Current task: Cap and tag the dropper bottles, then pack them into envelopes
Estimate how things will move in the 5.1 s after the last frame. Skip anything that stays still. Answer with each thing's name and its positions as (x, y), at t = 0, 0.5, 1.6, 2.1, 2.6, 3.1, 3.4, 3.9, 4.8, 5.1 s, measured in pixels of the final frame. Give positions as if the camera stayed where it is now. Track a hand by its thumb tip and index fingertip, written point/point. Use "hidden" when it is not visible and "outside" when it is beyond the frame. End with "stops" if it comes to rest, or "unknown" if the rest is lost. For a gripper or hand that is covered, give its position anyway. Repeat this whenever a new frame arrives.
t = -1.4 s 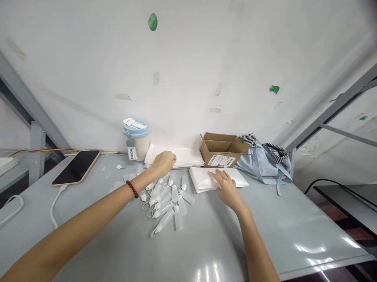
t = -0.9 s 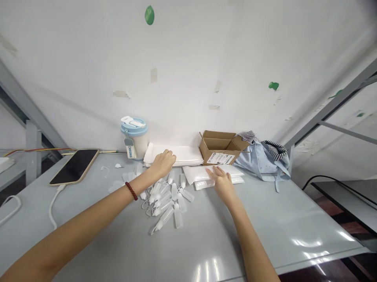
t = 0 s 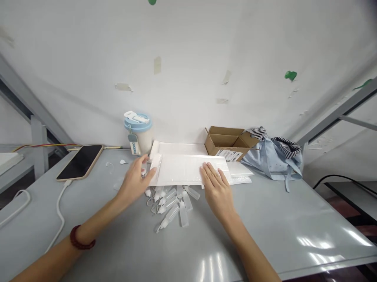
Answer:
white bubble envelope: (188, 170) (194, 201) (198, 199) (197, 200) (196, 201) (203, 194) (200, 197) (198, 200) (200, 204) (199, 204)
small translucent dropper bottle: hidden hidden (160, 171) (163, 177) (165, 188) hidden hidden hidden hidden hidden
small translucent dropper bottle: hidden hidden hidden hidden hidden (159, 195) (152, 176) (161, 182) hidden hidden
left hand: (156, 167)/(153, 158) (165, 189)/(169, 190) (152, 176)/(147, 189) (154, 177)/(157, 174) (163, 189)/(168, 187) (160, 196)/(165, 187) (154, 180)/(152, 171) (157, 178)/(156, 175) (160, 192)/(173, 193) (163, 190)/(169, 199)
right hand: (212, 181)/(198, 168) (181, 215)/(178, 180) (186, 202)/(185, 179) (185, 204)/(182, 180) (184, 207)/(179, 184) (190, 193)/(190, 175) (187, 198)/(186, 179) (185, 201)/(182, 182) stops

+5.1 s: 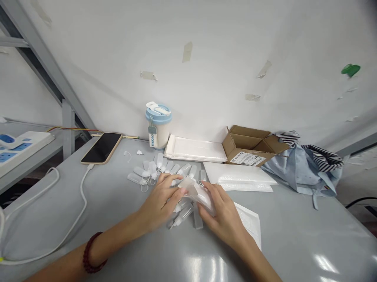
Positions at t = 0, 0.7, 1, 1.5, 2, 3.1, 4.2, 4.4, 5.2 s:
white bubble envelope: (220, 209) (220, 207) (221, 208) (220, 207) (220, 208) (218, 218) (211, 205) (209, 205) (226, 204)
small translucent dropper bottle: (183, 215) (182, 190) (180, 187) (175, 177) hidden hidden hidden hidden hidden
left hand: (181, 188)/(186, 198) (176, 188)/(172, 195) (173, 179)/(171, 184) (165, 171)/(168, 176) (180, 185)/(182, 188) unknown
right hand: (202, 202)/(200, 183) (204, 199)/(203, 182) (203, 202)/(202, 184) (201, 202)/(201, 184) (199, 204)/(199, 185) (201, 197)/(199, 193) (202, 209)/(196, 184) (202, 211)/(195, 184) (212, 211)/(199, 203)

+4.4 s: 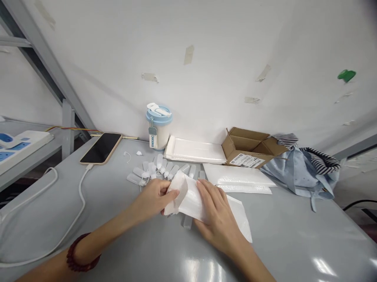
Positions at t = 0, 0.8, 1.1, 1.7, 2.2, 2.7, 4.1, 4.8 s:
white bubble envelope: (209, 206) (227, 206) (267, 188) (249, 181) (248, 179) (247, 175) (249, 175) (253, 176)
white bubble envelope: (196, 150) (196, 150) (196, 150) (196, 150) (196, 150) (196, 150) (196, 151) (194, 174)
left hand: (181, 189)/(174, 201) (184, 196)/(189, 204) (216, 179)/(211, 190) (224, 171)/(215, 184) (227, 175)/(224, 176) (227, 170)/(225, 168) (200, 154)/(200, 149) (192, 189)/(192, 194)
right hand: (202, 212)/(195, 185) (211, 213)/(199, 205) (242, 196)/(235, 194) (245, 176)/(244, 174) (245, 175)/(243, 170) (248, 175)/(244, 170) (238, 176)/(235, 174) (231, 184)/(218, 175)

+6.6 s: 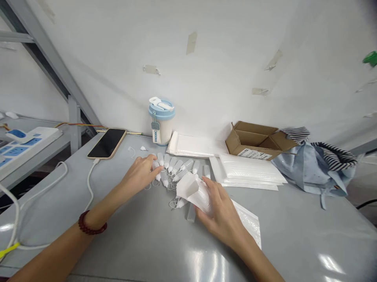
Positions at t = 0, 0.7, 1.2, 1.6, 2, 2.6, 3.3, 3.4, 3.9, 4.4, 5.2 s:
white bubble envelope: (219, 208) (218, 206) (217, 207) (216, 207) (217, 207) (220, 213) (223, 218) stops
small translucent dropper bottle: (156, 169) (189, 187) hidden hidden hidden hidden hidden hidden hidden hidden hidden
small translucent dropper bottle: hidden (137, 171) (145, 171) (148, 165) (171, 172) (190, 189) hidden hidden hidden hidden hidden
small translucent dropper bottle: hidden (129, 187) (129, 187) (129, 187) (129, 187) (129, 187) (129, 187) (129, 187) (129, 187) (155, 190) (181, 202)
left hand: (163, 166)/(159, 162) (188, 186)/(187, 190) (144, 173)/(148, 171) (152, 164)/(155, 166) (166, 163)/(164, 161) (179, 185)/(184, 189) (185, 198)/(190, 206) (185, 197)/(190, 207) (174, 185)/(178, 190) (159, 184)/(158, 186) (186, 200)/(188, 210)
right hand: (201, 205)/(200, 179) (200, 202)/(201, 178) (200, 202)/(200, 179) (199, 202)/(200, 179) (200, 202)/(201, 179) (199, 204)/(198, 182) (194, 211)/(192, 187) (194, 212)/(191, 188) (195, 210)/(192, 186) (195, 210)/(193, 185) (192, 214)/(189, 189)

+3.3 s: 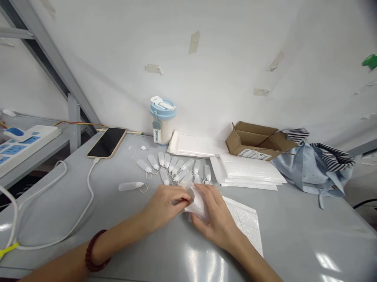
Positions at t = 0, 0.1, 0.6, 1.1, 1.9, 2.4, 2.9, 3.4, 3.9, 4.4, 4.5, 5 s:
white bubble envelope: (225, 218) (225, 218) (222, 216) (222, 215) (222, 217) (221, 220) (224, 220) (212, 209) (224, 208) (248, 197) (260, 198) (269, 211)
small translucent dropper bottle: (130, 186) (130, 186) (130, 186) (157, 190) (182, 201) hidden hidden hidden hidden hidden hidden hidden
left hand: (186, 197)/(191, 205) (187, 197)/(192, 207) (176, 184)/(180, 189) (160, 183)/(160, 186) (188, 200)/(190, 209) (181, 198)/(185, 207) (182, 205)/(180, 219) (180, 187)/(165, 197) (179, 199)/(190, 200) (204, 197)/(197, 207) (220, 200)/(212, 210) (239, 206)/(234, 214)
right hand: (195, 211)/(193, 187) (195, 212)/(192, 187) (196, 210)/(194, 186) (196, 210)/(194, 185) (194, 214)/(191, 189) (190, 217)/(185, 192) (191, 219)/(186, 193) (197, 213)/(192, 186) (205, 206)/(192, 198) (236, 210)/(233, 197) (265, 212)/(257, 195) (290, 181)/(272, 187)

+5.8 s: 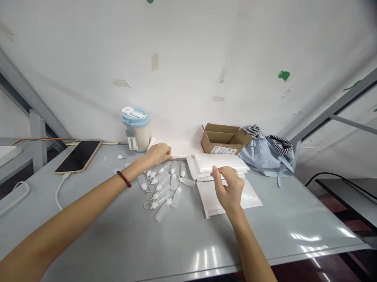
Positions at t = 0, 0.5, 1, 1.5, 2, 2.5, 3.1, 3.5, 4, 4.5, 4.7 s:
white bubble envelope: (176, 149) (175, 148) (176, 149) (176, 164) (183, 199) (188, 196) stops
small translucent dropper bottle: (120, 173) (120, 173) (120, 173) (120, 173) (120, 173) (122, 173) (141, 178) (162, 185) hidden hidden hidden
small translucent dropper bottle: hidden hidden hidden hidden hidden (141, 180) (142, 182) (142, 182) (143, 183) (148, 175) (156, 180)
left hand: (173, 154)/(173, 151) (176, 154)/(176, 148) (170, 153)/(172, 156) (145, 162)/(147, 155) (159, 197)/(162, 195) (125, 170)/(128, 171) (136, 172)/(139, 167) (158, 181)/(156, 185) (137, 187)/(149, 187) (144, 174)/(144, 170) (151, 178)/(151, 179)
right hand: (216, 167)/(212, 179) (209, 168)/(207, 176) (203, 169)/(208, 155) (204, 175)/(194, 163) (174, 214)/(168, 179) (182, 200)/(173, 179) (180, 201)/(173, 178) (180, 197)/(174, 177) stops

